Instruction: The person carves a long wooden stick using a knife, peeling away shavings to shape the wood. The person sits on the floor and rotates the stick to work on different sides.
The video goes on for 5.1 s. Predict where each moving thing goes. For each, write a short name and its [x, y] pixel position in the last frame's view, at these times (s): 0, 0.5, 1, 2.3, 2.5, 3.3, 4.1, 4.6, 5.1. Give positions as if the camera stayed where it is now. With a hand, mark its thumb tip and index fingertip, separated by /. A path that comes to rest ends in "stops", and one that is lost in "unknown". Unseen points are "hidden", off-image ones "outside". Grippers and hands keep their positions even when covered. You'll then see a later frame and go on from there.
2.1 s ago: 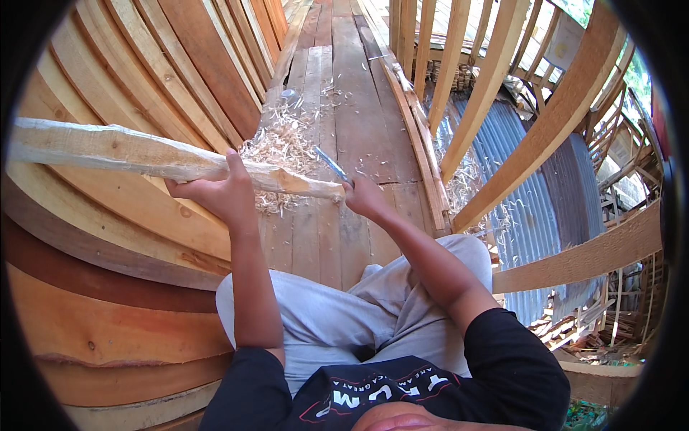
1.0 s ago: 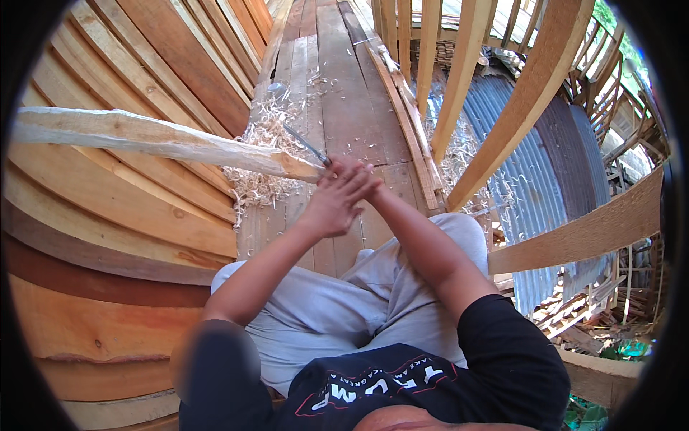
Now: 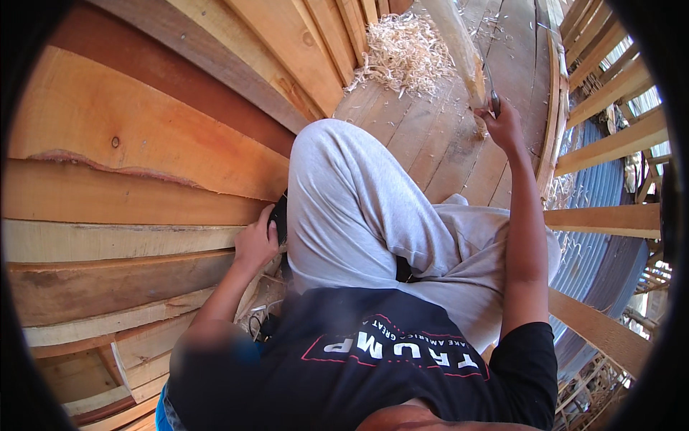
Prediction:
long pale wooden stick: [452, 32] [450, 17] [461, 14] outside outside outside outside outside outside
carving knife: [493, 95] [493, 94] [495, 100] [495, 109] [481, 89] [499, 77] [467, 99] [457, 98] [465, 111]
left hand: [272, 224]/[269, 204] [286, 239]/[278, 212] [280, 237]/[266, 211] [520, 206]/[518, 199] [460, 131]/[440, 121] outside/[430, 8] [462, 23]/[447, 29] [444, 24]/[443, 20] [444, 24]/[442, 26]
right hand: [477, 110]/[487, 106] [478, 111]/[488, 108] [481, 111]/[490, 109] [486, 119]/[484, 113] [475, 117]/[483, 115] [501, 96]/[491, 105] [469, 120]/[471, 125] [463, 106]/[460, 125] [474, 121]/[469, 130]

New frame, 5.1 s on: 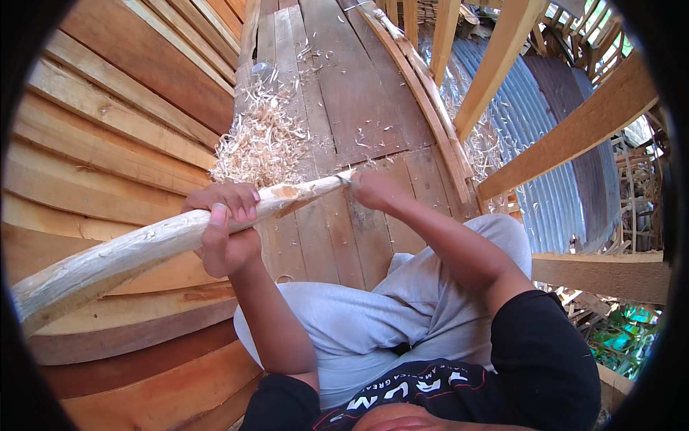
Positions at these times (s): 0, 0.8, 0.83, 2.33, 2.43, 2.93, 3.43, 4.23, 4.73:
carving knife: [340, 178] [341, 173] [340, 172] [336, 181] [326, 181] [342, 172] [342, 171] [342, 169] [335, 174]
left hand: [217, 214]/[220, 211] [220, 223]/[223, 218] [219, 221]/[221, 217] [210, 224]/[213, 220] [211, 226]/[213, 222] [200, 211]/[205, 207] [189, 203]/[195, 203] [192, 207]/[198, 204] [197, 215]/[202, 211]

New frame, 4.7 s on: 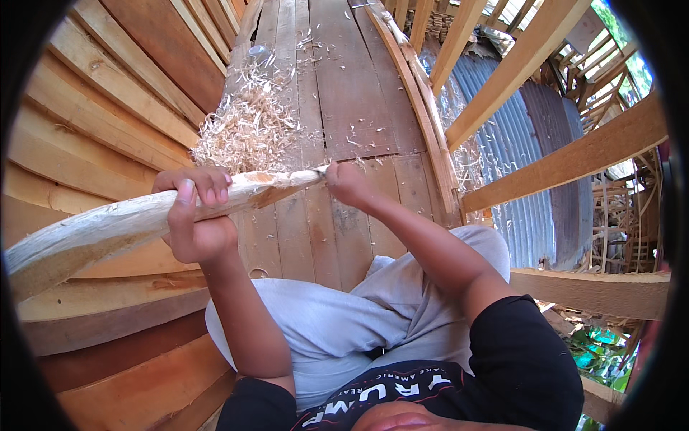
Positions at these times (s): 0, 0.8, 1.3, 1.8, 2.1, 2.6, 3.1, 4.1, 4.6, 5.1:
long pale wooden stick: [151, 217] [144, 214] [139, 217] [139, 216] [139, 214] [138, 214] [131, 217] [125, 216] [109, 266] [100, 305]
carving knife: [319, 171] [331, 172] [323, 165] [322, 162] [320, 158] [319, 159] [328, 169] [397, 128] [399, 146] [375, 168]
left hand: [181, 197]/[186, 192] [180, 196]/[187, 190] [169, 191]/[177, 189] [171, 190]/[177, 186] [169, 190]/[177, 188] [170, 188]/[178, 186] [175, 184]/[176, 184] [177, 182]/[176, 184] [149, 232]/[154, 227] [128, 282]/[133, 272]
right hand: [331, 170]/[337, 183] [339, 173]/[349, 184] [338, 169]/[343, 184] [334, 170]/[336, 194] [329, 168]/[339, 194] [327, 167]/[343, 193] [329, 164]/[345, 186] [397, 137]/[403, 133] [391, 170]/[393, 166] [369, 187]/[373, 184]

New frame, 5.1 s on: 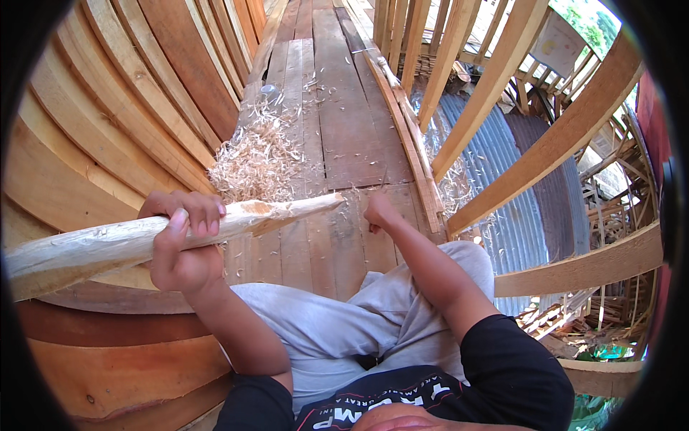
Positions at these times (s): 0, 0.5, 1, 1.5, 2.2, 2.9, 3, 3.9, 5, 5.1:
long pale wooden stick: [142, 238] [130, 254] [114, 279] [113, 280] [130, 253] [132, 248] [131, 248] [158, 219] [142, 74] [156, 53]
carving knife: [371, 196] [353, 219] [339, 218] [355, 233] [381, 201] [370, 233] [359, 213] [364, 166] [360, 159] [364, 158]
left hand: [176, 223]/[179, 220] [160, 239]/[165, 236] [144, 262]/[148, 257] [145, 265]/[150, 260] [159, 245]/[162, 241] [161, 242]/[165, 242] [161, 242]/[165, 242] [212, 210]/[215, 210] [306, 162]/[292, 157] [313, 157]/[298, 150]
right hand: [366, 213]/[369, 211] [350, 224]/[355, 229] [344, 230]/[341, 228] [374, 222]/[369, 212] [386, 204]/[378, 198] [383, 215]/[375, 210] [378, 212]/[371, 205] [381, 173]/[384, 175] [369, 194]/[360, 184] [373, 192]/[364, 184]

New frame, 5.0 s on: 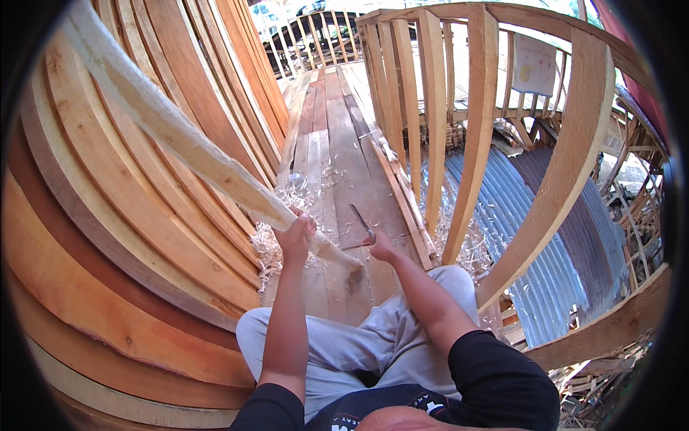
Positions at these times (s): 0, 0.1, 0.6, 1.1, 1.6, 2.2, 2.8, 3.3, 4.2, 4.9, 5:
long pale wooden stick: [210, 164] [217, 153] [242, 127] [239, 116] [246, 115] [224, 215] [239, 229] [243, 228] stops
carving knife: [363, 223] [366, 221] [361, 212] [356, 209] [362, 236] [338, 225] [340, 236] [337, 245] [350, 244] [331, 246] [352, 242]
left hand: [304, 216]/[296, 214] [308, 213]/[299, 209] [322, 206]/[309, 198] [324, 206]/[314, 201] [321, 200]/[313, 194] [273, 210]/[266, 216] [275, 221]/[270, 220] [268, 223]/[265, 221] stops
right hand: [373, 249]/[366, 243] [376, 247]/[369, 242] [368, 240]/[365, 237] [361, 237]/[359, 235] [369, 247]/[368, 252] [347, 236]/[347, 235] [346, 248]/[350, 252] [347, 241]/[349, 256] [359, 241]/[362, 254] [347, 241]/[353, 253] [358, 242]/[362, 254]

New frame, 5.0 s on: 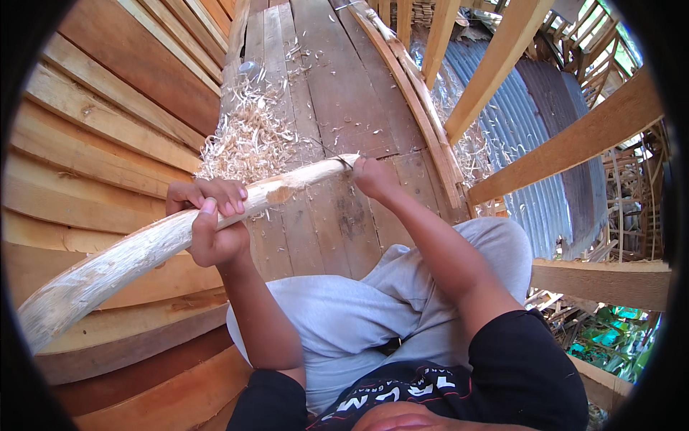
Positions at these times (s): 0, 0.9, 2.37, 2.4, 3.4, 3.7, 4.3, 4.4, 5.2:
long pale wooden stick: [168, 236] [156, 243] [153, 229] [152, 231] [163, 224] [163, 224] [161, 224] [162, 227] [164, 229]
carving knife: [344, 163] [348, 163] [343, 164] [342, 164] [341, 164] [339, 162] [332, 166] [306, 170] [310, 166]
left hand: [209, 208]/[200, 205] [212, 204]/[202, 202] [195, 196]/[174, 194] [197, 196]/[176, 193] [195, 186]/[183, 195] [194, 193]/[183, 201] [189, 186]/[178, 195] [188, 188]/[177, 196] [192, 191]/[181, 200]
right hand: [354, 164]/[359, 178] [356, 167]/[360, 174] [350, 161]/[356, 172] [350, 163]/[356, 177] [351, 166]/[357, 174] [343, 167]/[350, 181] [345, 167]/[350, 178] [337, 166]/[342, 178] [341, 169]/[349, 181]

